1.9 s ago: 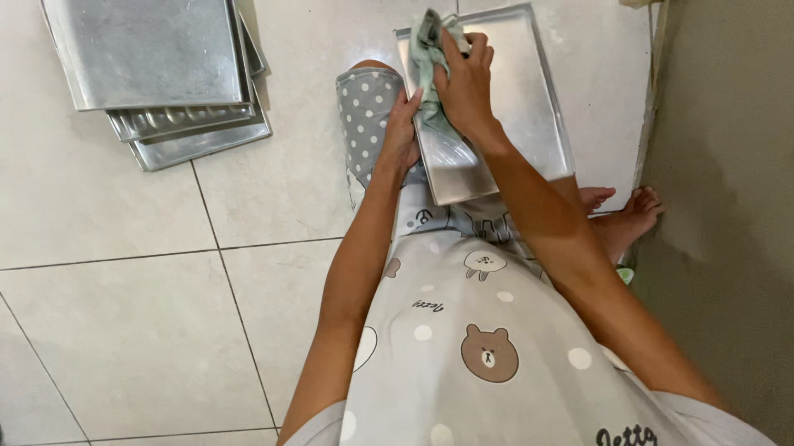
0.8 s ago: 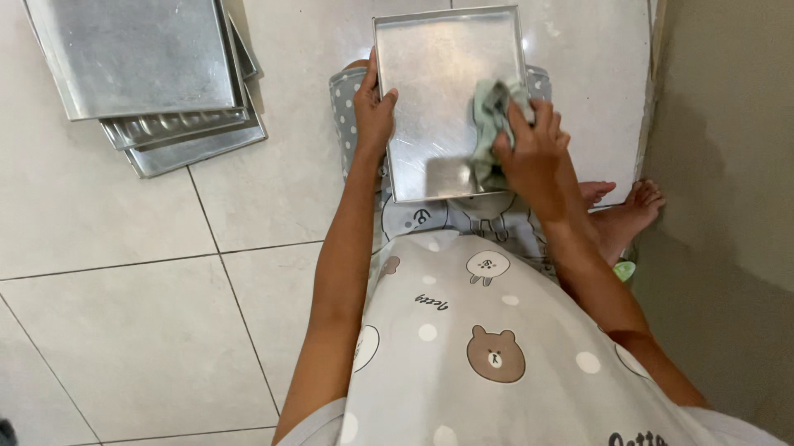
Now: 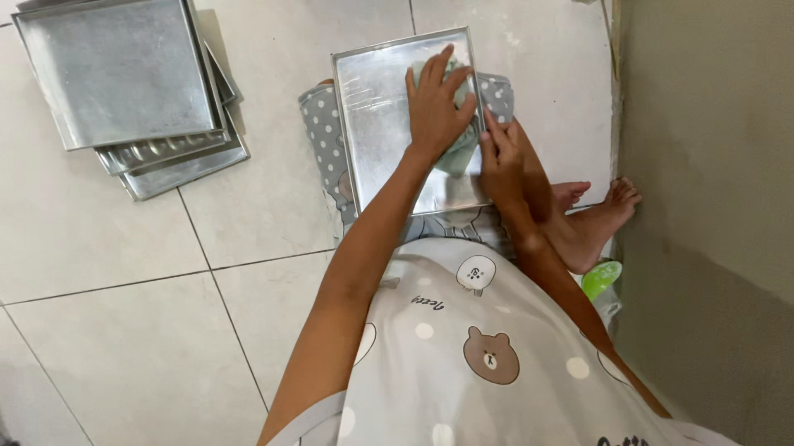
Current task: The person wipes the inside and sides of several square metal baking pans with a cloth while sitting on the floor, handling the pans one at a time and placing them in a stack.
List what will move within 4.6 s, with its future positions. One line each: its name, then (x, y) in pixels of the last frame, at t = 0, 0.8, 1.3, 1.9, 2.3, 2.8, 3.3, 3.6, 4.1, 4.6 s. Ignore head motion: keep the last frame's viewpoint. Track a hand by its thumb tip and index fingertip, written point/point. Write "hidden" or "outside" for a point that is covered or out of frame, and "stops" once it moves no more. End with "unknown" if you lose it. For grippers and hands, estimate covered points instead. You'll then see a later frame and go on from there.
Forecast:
light green cloth: (450, 118) (457, 123) (451, 88) (424, 115) (430, 163) (424, 158) (413, 102) (422, 167) (415, 126) (396, 97)
left hand: (471, 95)/(471, 72) (471, 98)/(466, 65) (462, 49)/(457, 21) (429, 80)/(425, 50) (439, 132)/(440, 102) (432, 131)/(428, 99) (420, 74)/(411, 41) (434, 154)/(434, 120) (426, 102)/(422, 69) (400, 66)/(393, 34)
right hand: (486, 134)/(490, 107) (492, 133)/(488, 114) (490, 128)/(492, 105) (487, 131)/(488, 106) (470, 88)/(478, 56) (473, 74)/(475, 44) (477, 72)/(475, 43) (473, 73)/(468, 42) (478, 73)/(475, 39) (475, 72)/(474, 41)

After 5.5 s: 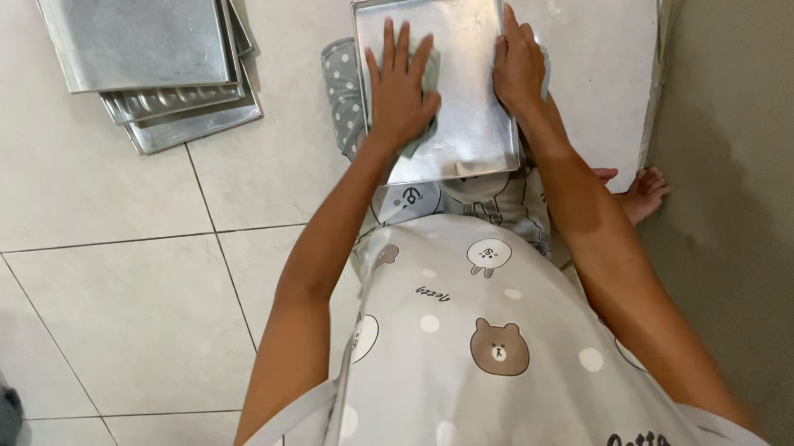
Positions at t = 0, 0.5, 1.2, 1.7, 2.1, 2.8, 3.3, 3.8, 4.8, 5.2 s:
light green cloth: (412, 99) (400, 61) (427, 86) (457, 131) (472, 47) (467, 52) (467, 121) (446, 127) (426, 110) (409, 100)
left hand: (433, 89)/(431, 31) (414, 44)/outside (447, 69)/(437, 19) (481, 128)/(481, 85) (499, 22)/outside (494, 26)/outside (488, 95)/(483, 51) (466, 120)/(465, 75) (445, 101)/(440, 54) (425, 90)/(421, 43)
right hand: (506, 35)/(511, 1) (505, 36)/(511, 0) (503, 31)/(502, 1) (505, 34)/(500, 12) stops

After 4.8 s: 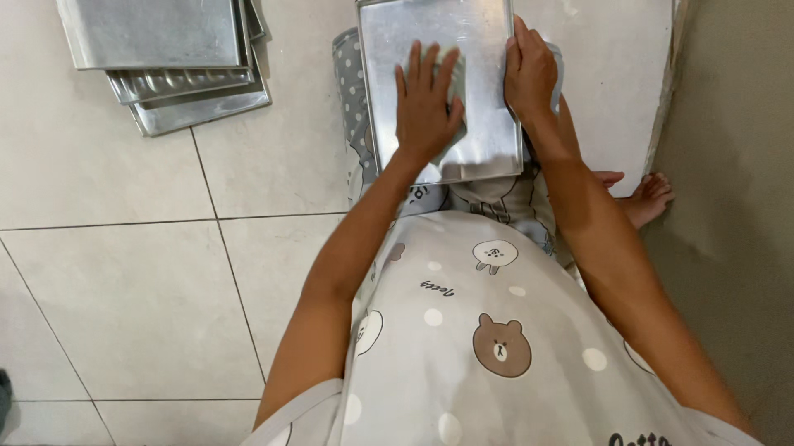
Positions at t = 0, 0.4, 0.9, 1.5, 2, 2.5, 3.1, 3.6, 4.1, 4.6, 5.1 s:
square metal baking pan: (442, 84) (442, 82) (440, 80) (435, 85) (429, 94) (432, 85) (431, 82) (429, 91) stops
light green cloth: (438, 105) (422, 95) (404, 46) (400, 73) (404, 143) (451, 65) (469, 47) (477, 108) (469, 80) (469, 52) (466, 129)
left hand: (457, 97)/(454, 50) (438, 86)/(437, 38) (420, 28)/outside (420, 68)/(409, 20) (425, 147)/(414, 106) (470, 44)/outside (488, 27)/outside (493, 101)/(492, 57) (485, 70)/(482, 27) (485, 34)/outside (480, 130)/(481, 90)
right hand: (515, 38)/(515, 15) (517, 38)/(517, 16) (516, 36)/(517, 15) (510, 37)/(510, 16) (500, 38)/(500, 16) (504, 33)/(501, 13) (506, 36)/(497, 18) (504, 36)/(497, 16) (503, 38)/(496, 20) (502, 42)/(496, 22) (495, 45)/(493, 24)

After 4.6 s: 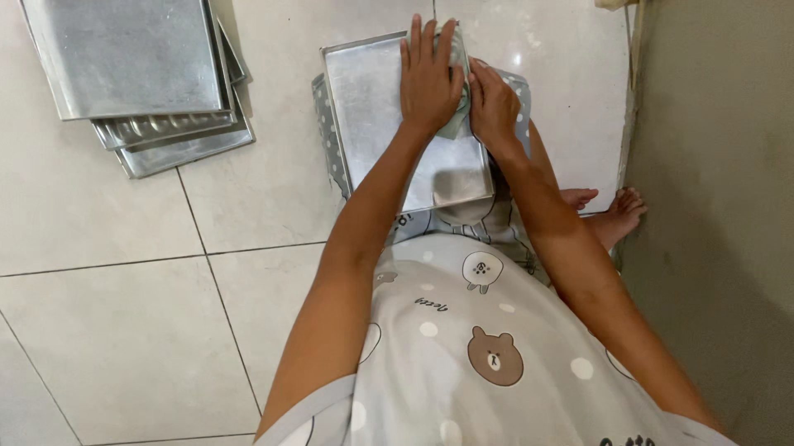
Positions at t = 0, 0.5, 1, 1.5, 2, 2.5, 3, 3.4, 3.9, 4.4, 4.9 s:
light green cloth: (442, 83) (443, 156) (440, 118) (427, 84) (432, 158) (433, 137) (439, 78) (447, 148) (435, 100) (412, 81) (408, 158)
left hand: (456, 66)/(451, 24) (457, 157)/(455, 119) (458, 105)/(453, 66) (438, 79)/(436, 35) (444, 164)/(445, 122) (446, 122)/(441, 81) (455, 60)/(449, 17) (460, 148)/(462, 112) (451, 88)/(445, 48) (424, 73)/(428, 25) (428, 157)/(420, 123)

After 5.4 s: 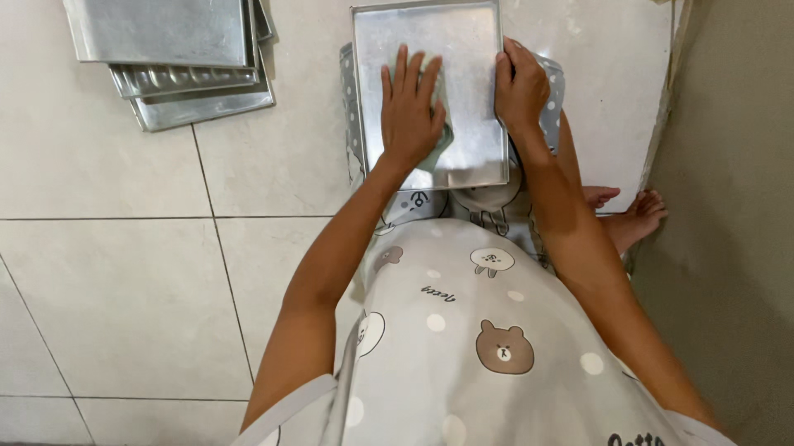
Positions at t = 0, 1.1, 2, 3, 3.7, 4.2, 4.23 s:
light green cloth: (422, 110) (427, 106) (469, 61) (455, 94) (443, 84) (398, 51) (397, 48)
left hand: (439, 101)/(439, 59) (444, 102)/(440, 64) (482, 49)/(481, 5) (470, 82)/(472, 43) (454, 71)/(457, 28) (412, 43)/outside (413, 33)/outside
right hand: (505, 56)/(505, 39) (495, 57)/(490, 44) (504, 59)/(495, 44) (492, 58)/(487, 48) (489, 66)/(488, 65) (497, 69)/(494, 67) (499, 68)/(495, 67)

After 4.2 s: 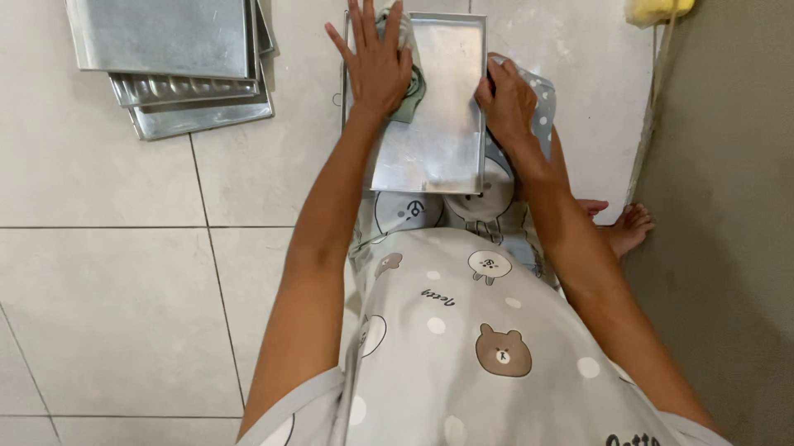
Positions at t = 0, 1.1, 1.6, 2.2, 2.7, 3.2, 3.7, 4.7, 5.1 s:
square metal baking pan: (414, 103) (442, 96) (443, 97) (442, 95) (448, 100) (452, 97) (453, 93) (453, 98) (457, 100)
light green cloth: (393, 64) (401, 134) (402, 142) (399, 112) (399, 69) (442, 92) (436, 136) (468, 71) (475, 112)
left hand: (409, 51)/(403, 7) (369, 100)/(369, 110) (366, 101)/(370, 106) (364, 98)/(371, 105) (377, 95)/(378, 111) (388, 96)/(382, 118) (391, 107)/(383, 122) stops
right hand: (490, 85)/(487, 84) (398, 141)/(390, 111) (401, 160)/(390, 128) (394, 119)/(388, 88) (398, 73)/(396, 42) (436, 92)/(436, 63) (435, 144)/(428, 118) (469, 81)/(466, 45) (472, 116)/(470, 85)

